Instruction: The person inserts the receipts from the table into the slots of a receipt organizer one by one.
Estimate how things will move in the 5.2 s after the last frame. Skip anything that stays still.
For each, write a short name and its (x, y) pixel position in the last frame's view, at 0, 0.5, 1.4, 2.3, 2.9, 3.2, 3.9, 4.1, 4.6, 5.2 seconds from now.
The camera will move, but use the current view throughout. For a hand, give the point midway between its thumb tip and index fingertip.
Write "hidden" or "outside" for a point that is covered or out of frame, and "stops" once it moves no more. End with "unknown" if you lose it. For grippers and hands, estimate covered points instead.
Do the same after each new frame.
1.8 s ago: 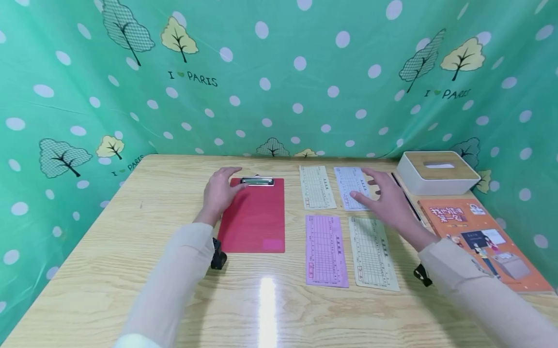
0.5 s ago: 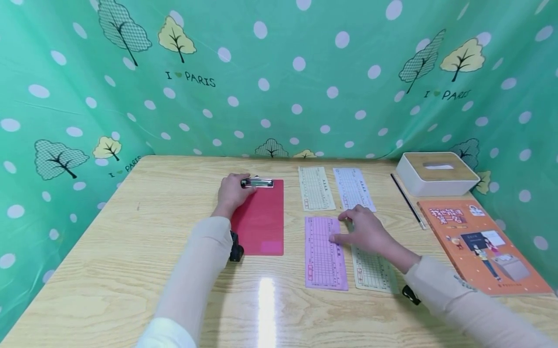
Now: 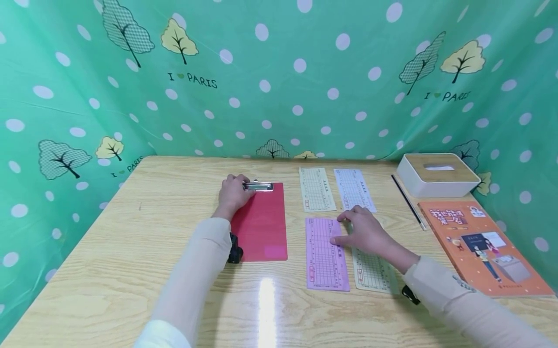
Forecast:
right hand: (332, 232) (332, 233) (330, 232) (331, 246) (330, 245) (330, 245) (328, 243) (327, 243) (327, 256) (326, 244)

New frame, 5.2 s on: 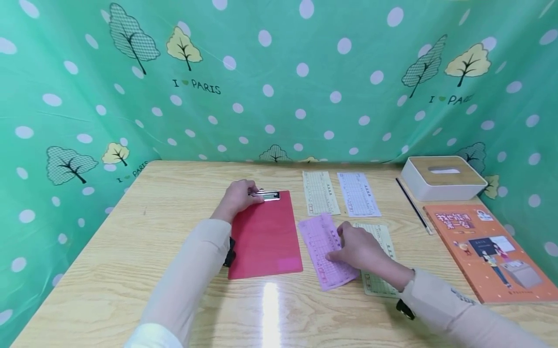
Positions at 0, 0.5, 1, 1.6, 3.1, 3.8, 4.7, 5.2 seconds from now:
pink receipt: (328, 251) (328, 245) (331, 217) (284, 235) (269, 230) (267, 219) (266, 214) (267, 213)
right hand: (331, 248) (336, 235) (338, 207) (291, 223) (285, 218) (284, 211) stops

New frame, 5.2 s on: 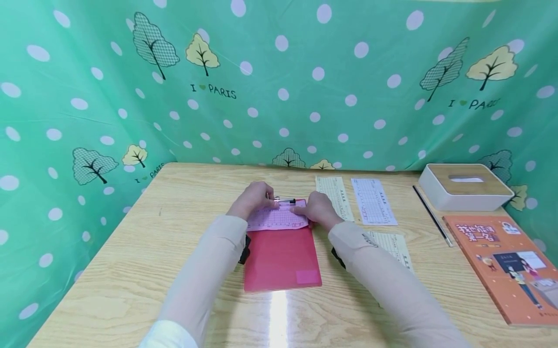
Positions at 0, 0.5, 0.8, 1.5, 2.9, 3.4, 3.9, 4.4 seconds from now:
right hand: (295, 215) (294, 214) (295, 212) (296, 213) (287, 227) stops

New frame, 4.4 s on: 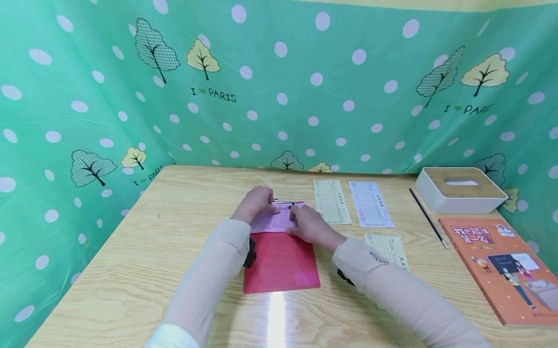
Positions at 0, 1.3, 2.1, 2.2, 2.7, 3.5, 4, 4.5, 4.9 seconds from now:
pale yellow receipt: (388, 251) (388, 251) (388, 251) (388, 251) (401, 278) (402, 282) (398, 281) (380, 261) (338, 244)
right hand: (285, 228) (353, 219) (400, 256) (398, 260) (389, 259) (391, 274) (388, 269) (378, 247) (345, 232)

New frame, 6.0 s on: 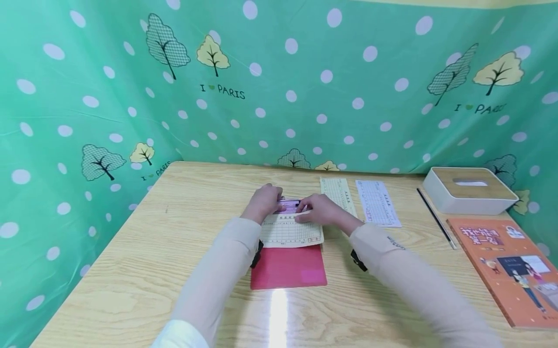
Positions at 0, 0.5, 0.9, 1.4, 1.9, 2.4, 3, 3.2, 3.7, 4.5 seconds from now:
pale yellow receipt: (291, 230) (292, 231) (291, 233) (289, 229) (288, 227) (288, 226) (286, 221) (286, 219) stops
right hand: (293, 219) (300, 216) (303, 223) (296, 219) (297, 218) (299, 216) (297, 212) (297, 210) stops

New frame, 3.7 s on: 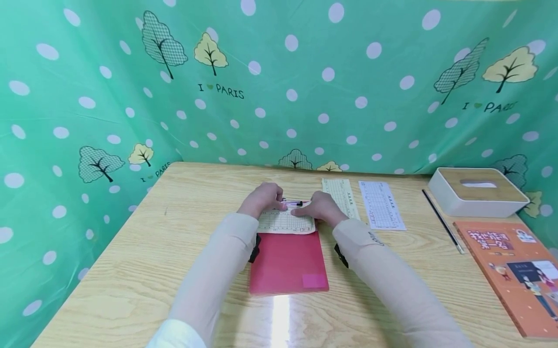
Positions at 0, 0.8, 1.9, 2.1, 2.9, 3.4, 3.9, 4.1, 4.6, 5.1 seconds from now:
right hand: (299, 211) (299, 210) (307, 213) (315, 214) (350, 208) (350, 213) (349, 217) (348, 217) (350, 214) (359, 205)

